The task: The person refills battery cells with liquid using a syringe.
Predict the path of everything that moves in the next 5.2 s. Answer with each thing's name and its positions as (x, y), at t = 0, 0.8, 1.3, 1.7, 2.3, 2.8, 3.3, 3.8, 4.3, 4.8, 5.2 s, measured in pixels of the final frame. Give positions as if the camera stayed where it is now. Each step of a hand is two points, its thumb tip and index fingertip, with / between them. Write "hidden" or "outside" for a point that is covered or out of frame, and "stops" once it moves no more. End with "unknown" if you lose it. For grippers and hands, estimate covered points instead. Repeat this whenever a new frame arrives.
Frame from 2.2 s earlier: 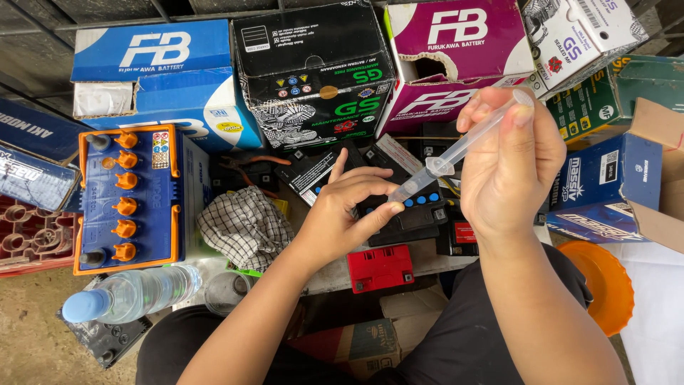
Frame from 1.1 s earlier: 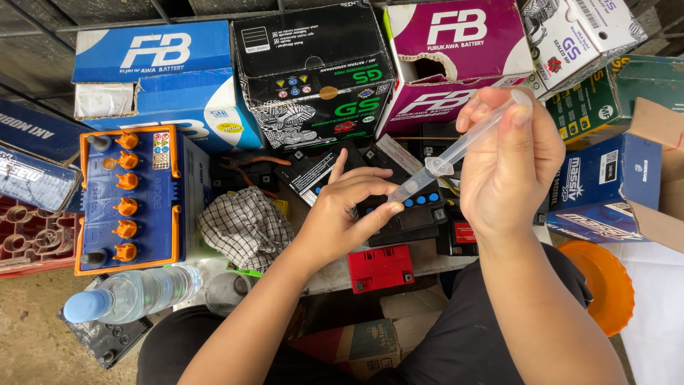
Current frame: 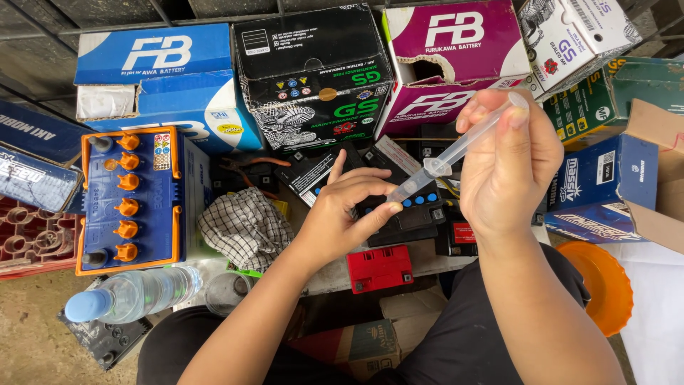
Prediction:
clear plastic syringe: (445, 163) (446, 163) (461, 169) (510, 232) (479, 318) (515, 339) outside outside (642, 377) (619, 361) (612, 359)
left hand: (397, 213)/(396, 200) (398, 213)/(397, 200) (406, 213)/(406, 199) (426, 244)/(425, 221) (441, 255)/(450, 244) (479, 273)/(493, 263) (592, 343)/(617, 335) (618, 362)/(648, 357) (601, 338)/(649, 343) (595, 336)/(636, 343) (609, 335)/(650, 352)
right hand: (515, 113)/(483, 101) (518, 113)/(485, 101) (550, 128)/(517, 109) (621, 256)/(585, 212) (472, 350)/(479, 343) outside/(544, 380) outside outside outside/(632, 358) (586, 377)/(618, 347) (586, 369)/(611, 344)

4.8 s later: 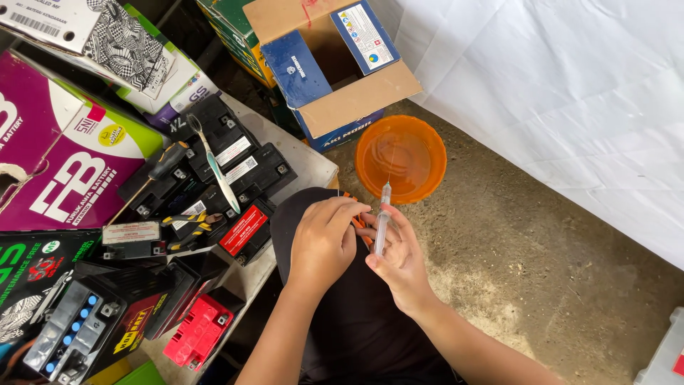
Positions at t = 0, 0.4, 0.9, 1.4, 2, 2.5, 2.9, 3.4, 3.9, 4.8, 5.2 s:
left hand: (347, 225)/(363, 208) (341, 222)/(367, 209) (389, 258)/(377, 201) (387, 246)/(377, 197) (380, 232)/(375, 199) (382, 230)/(372, 207) (382, 229)/(372, 208) (383, 230)/(372, 211) (385, 232)/(372, 215) (383, 232)/(369, 223) (385, 231)/(368, 227)
right hand: (366, 261)/(381, 206) (366, 252)/(383, 204) (364, 247)/(382, 202) (368, 246)/(381, 204) (361, 250)/(372, 209) (362, 251)/(372, 211) (362, 249)/(371, 212) (363, 249)/(371, 213) (362, 250)/(369, 215) stops

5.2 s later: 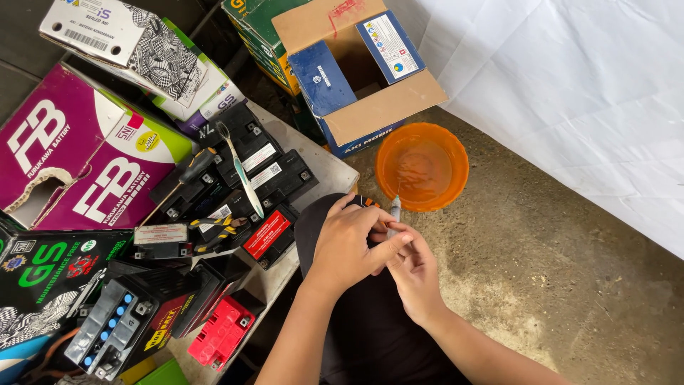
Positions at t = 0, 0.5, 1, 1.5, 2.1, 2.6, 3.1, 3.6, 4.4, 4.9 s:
clear plastic syringe: (394, 218) (394, 220) (398, 219) (379, 231) (160, 290) outside outside outside outside outside
left hand: (407, 237)/(389, 232) (406, 240)/(386, 237) (402, 239)/(388, 237) (339, 282)/(334, 269) outside (147, 360)/(50, 332) (140, 355)/(55, 325) stops
right hand: (386, 254)/(390, 224) (387, 254)/(388, 232) (390, 255)/(394, 234) (403, 257)/(395, 230) (200, 263)/(168, 246) outside outside outside outside outside

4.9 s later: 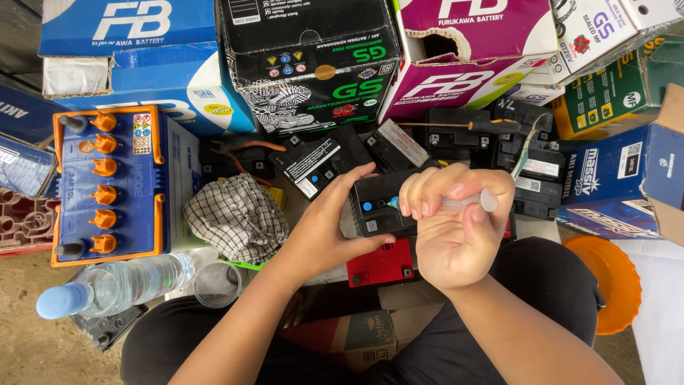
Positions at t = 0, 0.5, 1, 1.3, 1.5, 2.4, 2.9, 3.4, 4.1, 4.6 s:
clear plastic syringe: (440, 201) (414, 214) (380, 158) (384, 156) (390, 152) (391, 146) (392, 143) (407, 141) (419, 204) (414, 197)
right hand: (474, 203)/(462, 191) (419, 223)/(397, 184) (375, 132)/(360, 114) (391, 125)/(365, 99) (404, 118)/(375, 93) (408, 102)/(378, 108) (410, 98)/(382, 107) (436, 110)/(406, 113) (453, 211)/(434, 195) (441, 195)/(423, 186)

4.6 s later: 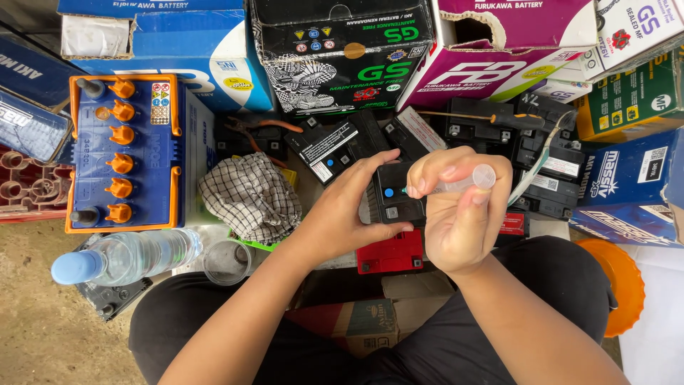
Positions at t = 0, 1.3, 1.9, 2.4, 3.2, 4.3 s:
clear plastic syringe: (446, 185) (438, 173) (446, 171) (447, 170) (449, 168) (452, 161)
left hand: (404, 235)/(395, 153) (420, 202)/(418, 177) (421, 202)/(422, 176) (421, 202)/(422, 176) (421, 199)/(422, 173) (394, 176)/(422, 157)
right hand: (475, 183)/(455, 174) (461, 167)/(440, 157) (474, 162)/(452, 150) (476, 160)/(455, 148) (480, 157)/(459, 145) (489, 144)/(468, 134)

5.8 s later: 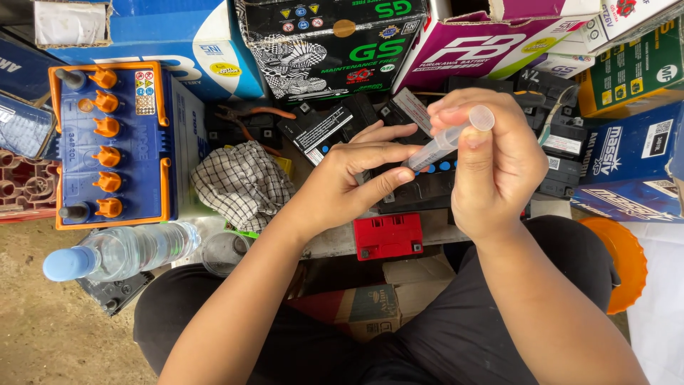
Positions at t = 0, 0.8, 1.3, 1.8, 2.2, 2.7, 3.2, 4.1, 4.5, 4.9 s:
clear plastic syringe: (444, 143) (444, 135) (445, 131) (446, 129) (447, 129) (447, 127) (449, 128) stops
right hand: (466, 127)/(446, 115) (473, 110)/(450, 101) (476, 106)/(452, 97) (476, 102)/(454, 91) (476, 100)/(454, 90) (479, 98)/(457, 86) (482, 98)/(460, 86) (489, 96)/(465, 85) stops

